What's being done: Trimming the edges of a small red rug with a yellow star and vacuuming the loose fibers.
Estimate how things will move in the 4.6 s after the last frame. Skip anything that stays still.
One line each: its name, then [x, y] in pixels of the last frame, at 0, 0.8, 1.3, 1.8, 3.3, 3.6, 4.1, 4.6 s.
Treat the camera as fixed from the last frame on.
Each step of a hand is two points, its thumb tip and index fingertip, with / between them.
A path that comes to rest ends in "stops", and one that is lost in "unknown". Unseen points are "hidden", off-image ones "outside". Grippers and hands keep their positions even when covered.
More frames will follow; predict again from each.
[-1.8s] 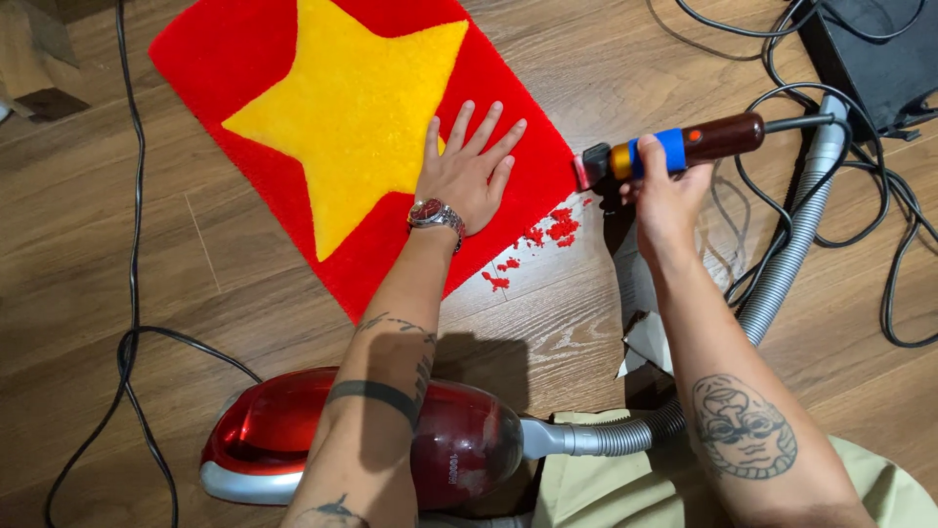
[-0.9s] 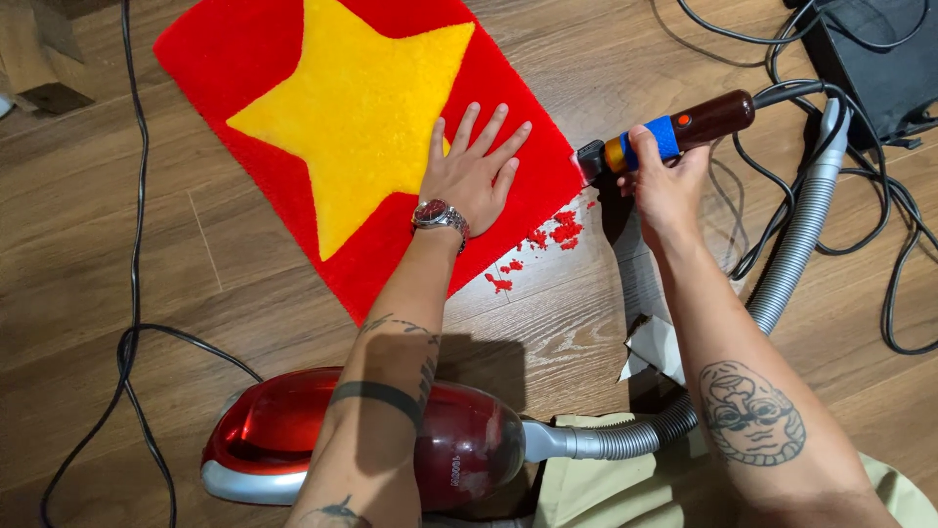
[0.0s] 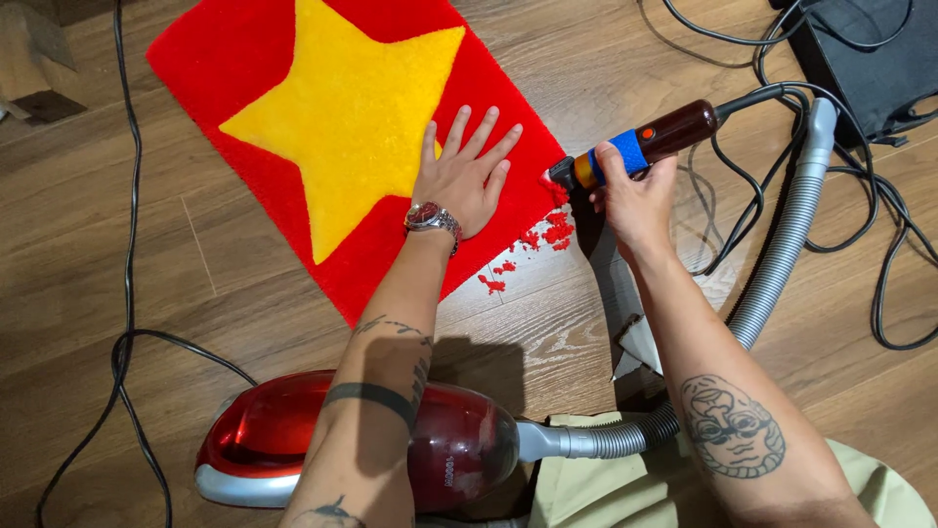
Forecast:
electric trimmer with blue tape: [636, 148] [583, 187] [665, 160] [674, 136] [623, 133] [624, 128] [609, 132] [582, 157]
left hand: [501, 164]/[517, 131] [499, 162]/[515, 131] [506, 171]/[513, 141] [480, 209]/[491, 169] unknown
right hand: [606, 146]/[638, 143] [554, 192]/[581, 180] [636, 153]/[675, 148] [652, 116]/[680, 127] [597, 124]/[631, 125] [600, 117]/[636, 109] [584, 127]/[619, 118] [554, 149]/[585, 139]

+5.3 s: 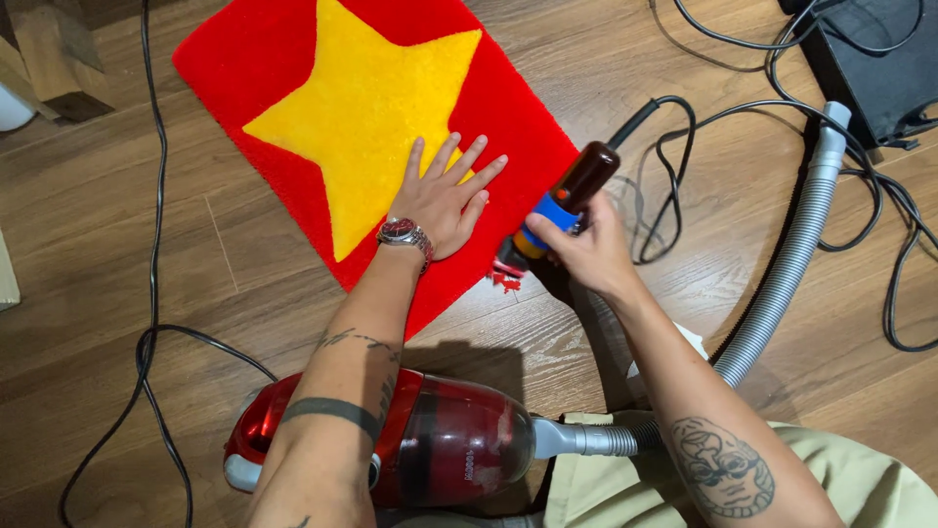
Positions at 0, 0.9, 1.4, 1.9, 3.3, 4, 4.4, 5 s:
electric trimmer with blue tape: [558, 210] [641, 155] [623, 168] [636, 162] [631, 172] [608, 187] [590, 198] [612, 170]
left hand: [481, 194]/[502, 163] [484, 178]/[501, 142] stops
right hand: [530, 209]/[560, 191] [624, 149]/[641, 148] [607, 166]/[620, 163] [617, 155]/[633, 155] [617, 166]/[636, 162] [590, 183]/[608, 182] [575, 197]/[593, 194] [594, 163]/[617, 165]

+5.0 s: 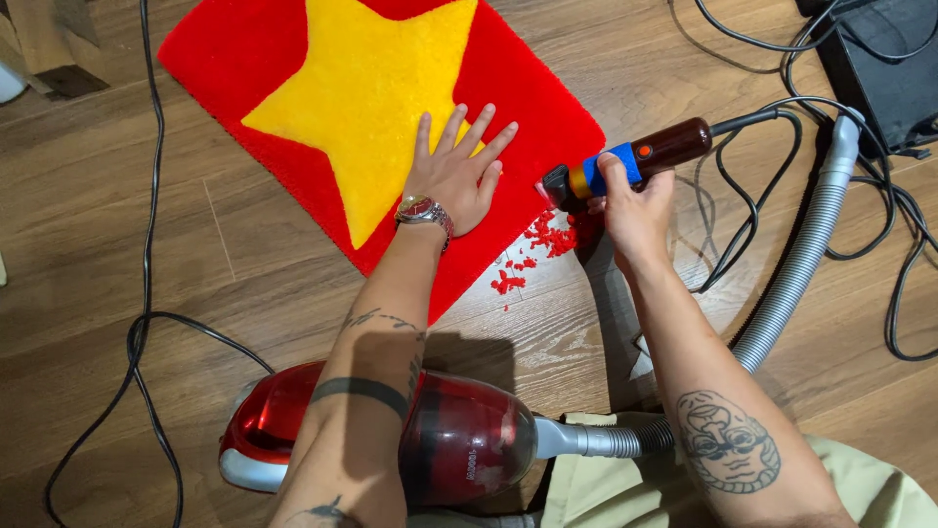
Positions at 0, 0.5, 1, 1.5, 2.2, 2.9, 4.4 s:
electric trimmer with blue tape: [627, 163] [603, 179] [583, 197] [622, 177] [593, 167] [571, 192] [603, 152]
left hand: [494, 166]/[512, 130] [493, 164]/[511, 129] [493, 165]/[511, 129] [493, 164]/[510, 131] [493, 165]/[510, 133] [493, 164]/[510, 132] [455, 193]/[474, 165]
right hand: [610, 155]/[632, 158] [583, 173]/[606, 174] [566, 193]/[587, 190] [599, 171]/[627, 167] [574, 157]/[597, 162] [549, 181]/[574, 177] [581, 139]/[609, 142]

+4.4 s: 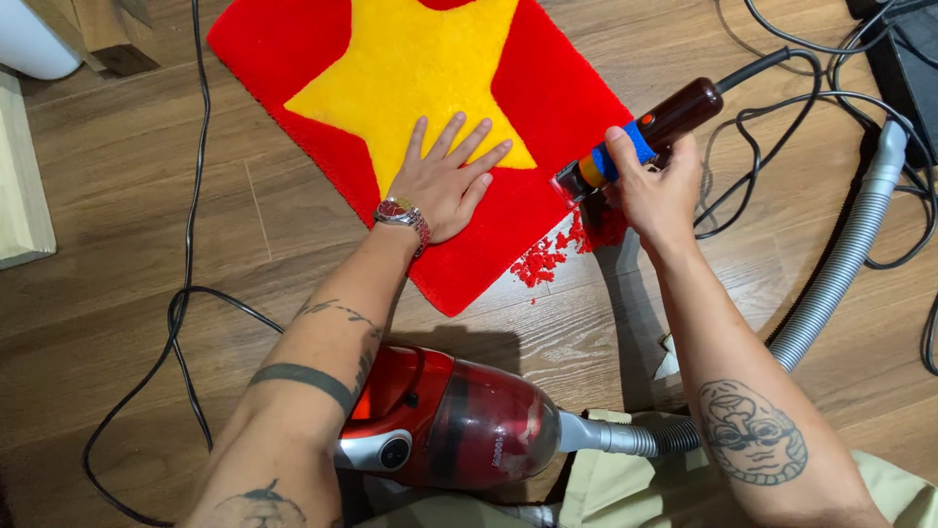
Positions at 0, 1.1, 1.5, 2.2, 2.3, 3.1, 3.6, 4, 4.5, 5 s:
electric trimmer with blue tape: [640, 141] [577, 186] [556, 225] [667, 160] [660, 161] [656, 170] [640, 180] [651, 177] [631, 189] [634, 180]
right hand: [619, 127]/[647, 131] [553, 174]/[583, 172] [531, 231]/[557, 204] [660, 151]/[678, 153] [653, 149]/[671, 150] [654, 164]/[655, 160] [639, 178]/[636, 178] [649, 175]/[650, 173] [627, 187]/[633, 188] [628, 178]/[632, 173]

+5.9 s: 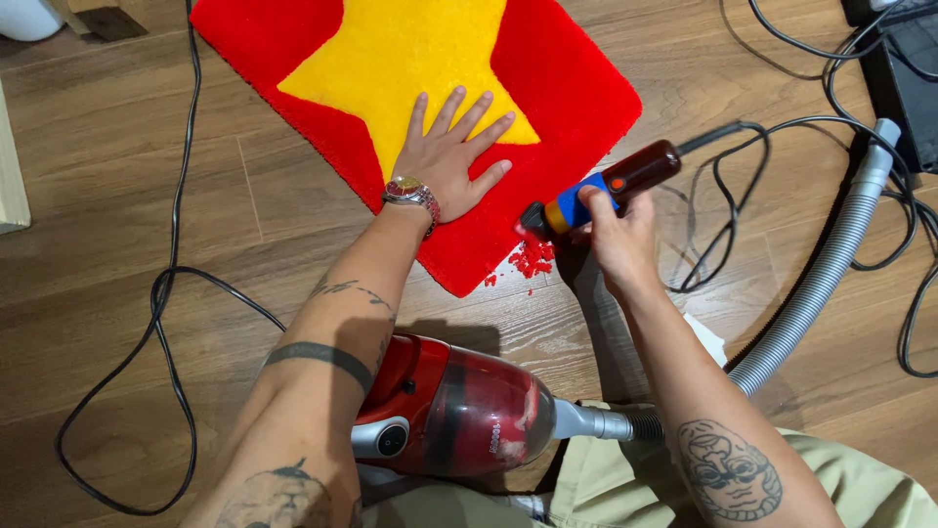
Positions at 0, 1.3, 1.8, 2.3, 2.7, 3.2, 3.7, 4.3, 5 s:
electric trimmer with blue tape: [601, 191] [603, 186] [620, 182] [603, 193] [599, 199] [603, 193] [591, 203] [589, 203] [597, 203]
right hand: [593, 193]/[599, 187] [590, 187]/[604, 178] [611, 183]/[622, 178] [595, 194]/[605, 185] [591, 201]/[604, 199] [593, 195]/[606, 190] [579, 204]/[592, 196] [579, 202]/[590, 195] [587, 199]/[603, 195]

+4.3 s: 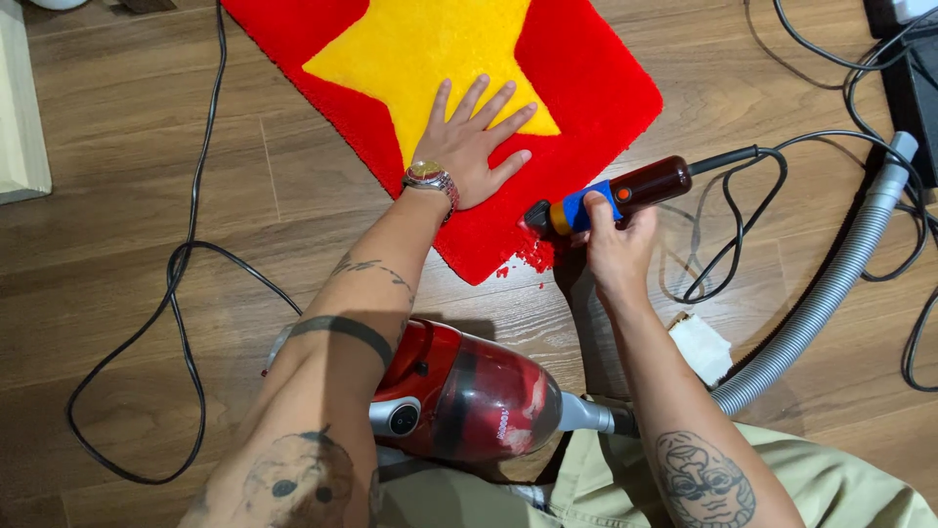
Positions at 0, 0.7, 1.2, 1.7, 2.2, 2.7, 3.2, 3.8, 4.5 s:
electric trimmer with blue tape: [608, 199] [616, 199] [601, 195] [582, 213] [606, 212] [583, 227] [590, 225] [573, 237] [640, 218]
left hand: [525, 155]/[527, 108] [525, 155]/[528, 107] [522, 155]/[525, 107] [520, 155]/[525, 108] [523, 155]/[526, 108] [524, 155]/[527, 107] [523, 154]/[526, 106] [522, 153]/[526, 105] [495, 222]/[525, 169]
right hand: [598, 198]/[609, 192] [606, 195]/[622, 192] [586, 193]/[602, 189] [568, 213]/[583, 202] [597, 211]/[614, 205] [572, 227]/[586, 217] [584, 226]/[594, 221] [562, 239]/[573, 234] [645, 212]/[644, 214]

